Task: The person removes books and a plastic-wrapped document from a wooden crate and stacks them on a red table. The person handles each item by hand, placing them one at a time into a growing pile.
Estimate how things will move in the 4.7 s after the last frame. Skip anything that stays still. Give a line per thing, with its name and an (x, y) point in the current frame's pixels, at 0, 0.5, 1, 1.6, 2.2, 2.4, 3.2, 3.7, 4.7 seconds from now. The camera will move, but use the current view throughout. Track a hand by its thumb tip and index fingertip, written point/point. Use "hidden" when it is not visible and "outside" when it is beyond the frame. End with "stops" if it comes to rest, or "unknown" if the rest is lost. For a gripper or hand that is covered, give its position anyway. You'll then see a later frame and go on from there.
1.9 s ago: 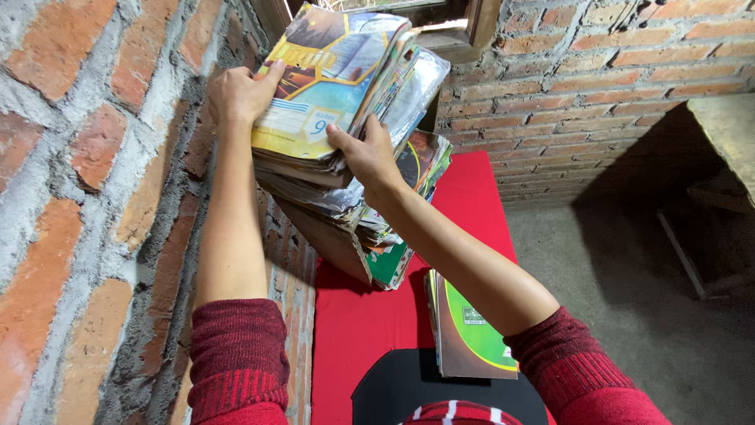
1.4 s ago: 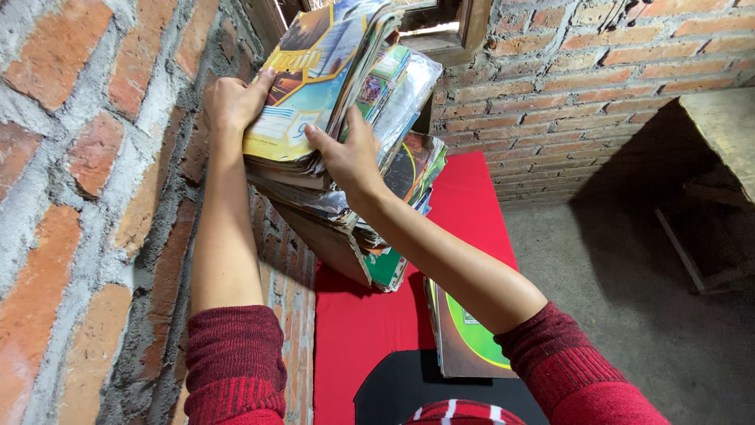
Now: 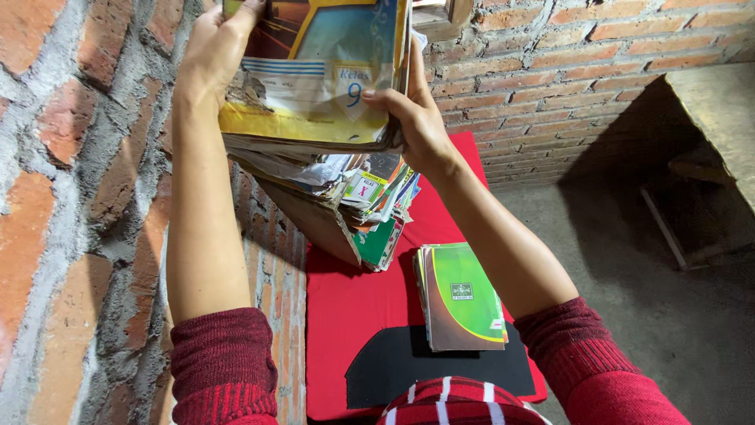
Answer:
stack of books with yellow and blue Fiqih cover: (316, 59) (358, 65) (386, 89) (444, 131) (491, 183) (495, 191) (466, 263) (458, 281) (460, 282)
left hand: (255, 1)/(262, 22) (284, 8)/outside (314, 39)/(329, 34) (380, 78)/(377, 70) (437, 143)/(431, 122) (451, 169)/(445, 152) (436, 260)/(434, 256) (434, 276)/(429, 277) (440, 282)/(436, 277)
right hand: (372, 99)/(403, 25) (409, 110)/(437, 29) (438, 123)/(467, 43) (490, 156)/(514, 93) (522, 199)/(545, 149) (524, 219)/(539, 176) (499, 293)/(505, 267) (488, 306)/(495, 283) (489, 308)/(498, 287)

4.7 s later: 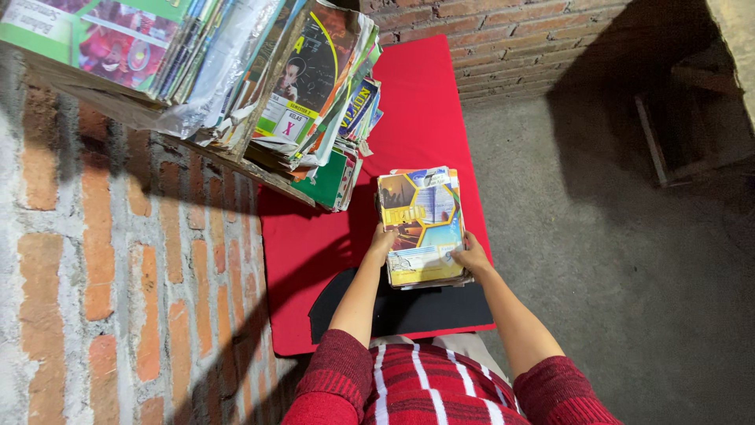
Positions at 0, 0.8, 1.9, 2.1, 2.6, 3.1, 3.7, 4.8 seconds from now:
stack of books with yellow and blue Fiqih cover: (421, 226) (419, 237) (397, 255) stops
stack of books with green Pendidikan Jasmani cover: (100, 33) (100, 33) (100, 33) (100, 33) (100, 33) (100, 33) (100, 33) outside
left hand: (399, 226)/(397, 221) (391, 217)/(392, 210) outside outside outside outside outside outside
right hand: (450, 252)/(463, 230) (449, 235)/(459, 218) (210, 51)/(210, 16) (208, 46)/(221, 11) (196, 53)/(216, 12) (217, 46)/(213, 6) (204, 24)/outside outside

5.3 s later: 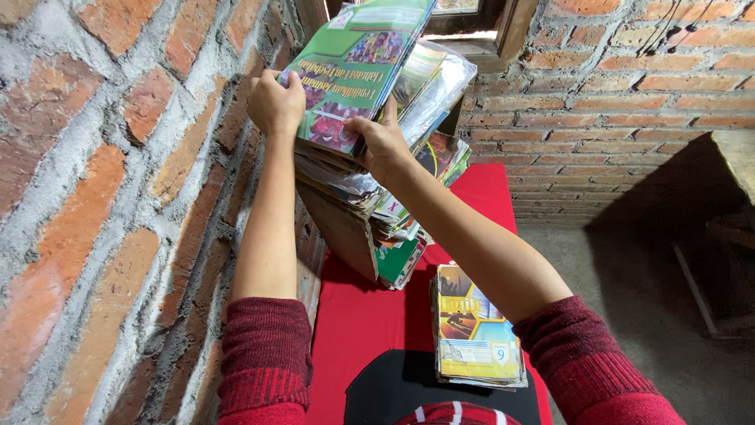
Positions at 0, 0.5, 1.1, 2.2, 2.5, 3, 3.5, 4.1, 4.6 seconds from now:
stack of books with green Pendidikan Jasmani cover: (352, 73) (339, 81) (354, 95) (491, 198) (511, 220) (494, 272) (477, 299) (479, 304) (479, 307)
left hand: (292, 74)/(282, 81) (276, 54)/(279, 82) (281, 51)/(308, 48) (462, 188)/(449, 146) (492, 234)/(476, 198) (472, 266)/(462, 248) (452, 287)/(442, 281) (455, 301)/(450, 295) (460, 315)/(452, 299)
right hand: (348, 123)/(371, 92) (356, 122)/(379, 70) (392, 141)/(410, 71) (516, 253)/(524, 196) (525, 281)/(529, 238) (516, 313)/(524, 282) (497, 326)/(505, 301) (501, 332)/(511, 315) (504, 336)/(505, 318)

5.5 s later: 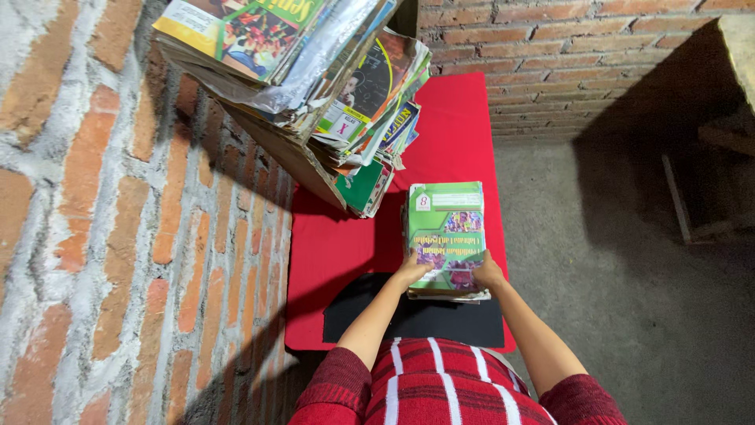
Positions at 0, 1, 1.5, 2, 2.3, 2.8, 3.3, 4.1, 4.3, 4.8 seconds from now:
stack of books with Seni Budaya cover: (245, 29) (245, 29) (245, 29) (245, 29) outside outside outside outside outside outside
left hand: (437, 262)/(413, 245) (250, 35)/(255, 24) (232, 4)/outside outside outside outside outside outside outside outside
right hand: (472, 269)/(481, 250) (396, 122)/(395, 90) (327, 44)/(329, 14) (324, 50)/(321, 29) (309, 48)/(324, 30) (311, 35)/(315, 33) (303, 26)/(309, 26) outside/(288, 3) (283, 3)/(293, 10) (273, 14)/outside

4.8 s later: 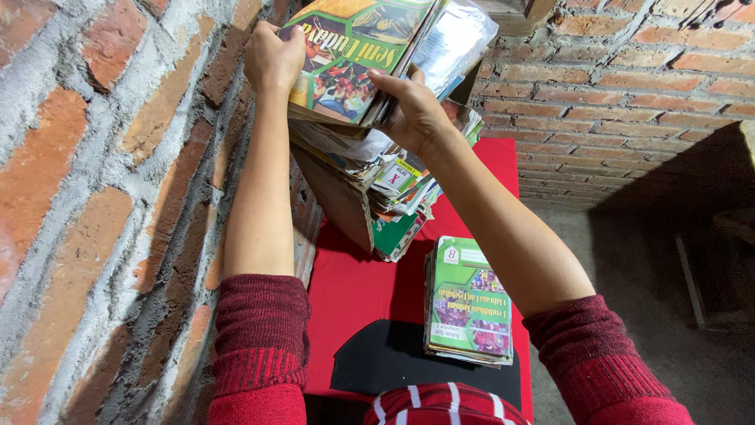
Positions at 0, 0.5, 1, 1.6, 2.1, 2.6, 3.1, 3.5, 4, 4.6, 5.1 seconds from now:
stack of books with Seni Budaya cover: (352, 50) (347, 57) (363, 74) (435, 124) (501, 190) (546, 237) (524, 256) (495, 276) (476, 293) (472, 295) (468, 296)
left hand: (297, 31)/(279, 38) (295, 29)/(281, 40) (309, 25)/(314, 34) (368, 73)/(370, 57) (435, 159)/(428, 143) (480, 224)/(472, 204) (476, 266)/(469, 252) (458, 277)/(453, 271) (447, 288)/(443, 287) (444, 293)/(438, 293) (447, 296)/(436, 288)
right hand: (374, 78)/(405, 62) (380, 84)/(401, 58) (415, 102)/(428, 62) (480, 153)/(494, 96) (533, 222)/(547, 161) (566, 280)/(580, 219) (546, 311)/(554, 266) (522, 317)/(526, 285) (504, 325)/(505, 302) (500, 317)/(498, 306) (495, 314)/(508, 310)

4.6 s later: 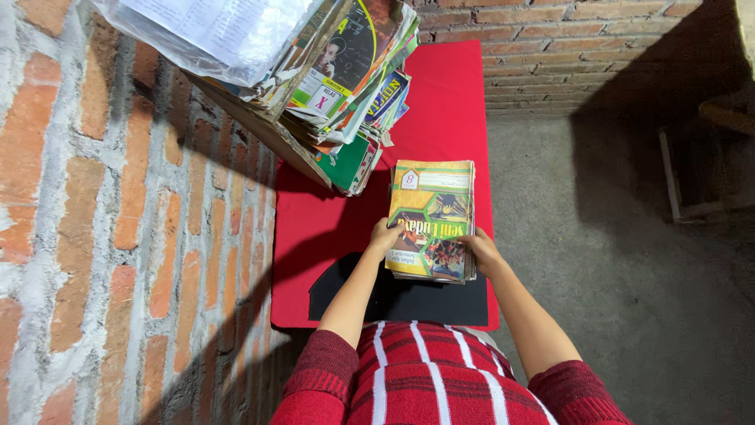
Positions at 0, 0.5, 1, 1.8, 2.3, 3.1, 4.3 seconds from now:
stack of books with Seni Budaya cover: (431, 220) (428, 222) (427, 224) (396, 221) stops
plastic-wrapped document: (206, 29) (206, 29) (206, 29) (206, 29) (206, 29) outside outside
left hand: (404, 222)/(399, 223) (406, 224)/(397, 219) (406, 232)/(391, 219) (264, 8)/outside unknown
right hand: (459, 237)/(459, 228) (456, 236)/(470, 231) (459, 235)/(473, 227) (380, 112)/(379, 94) (293, 25)/outside (270, 26)/outside (261, 3)/outside

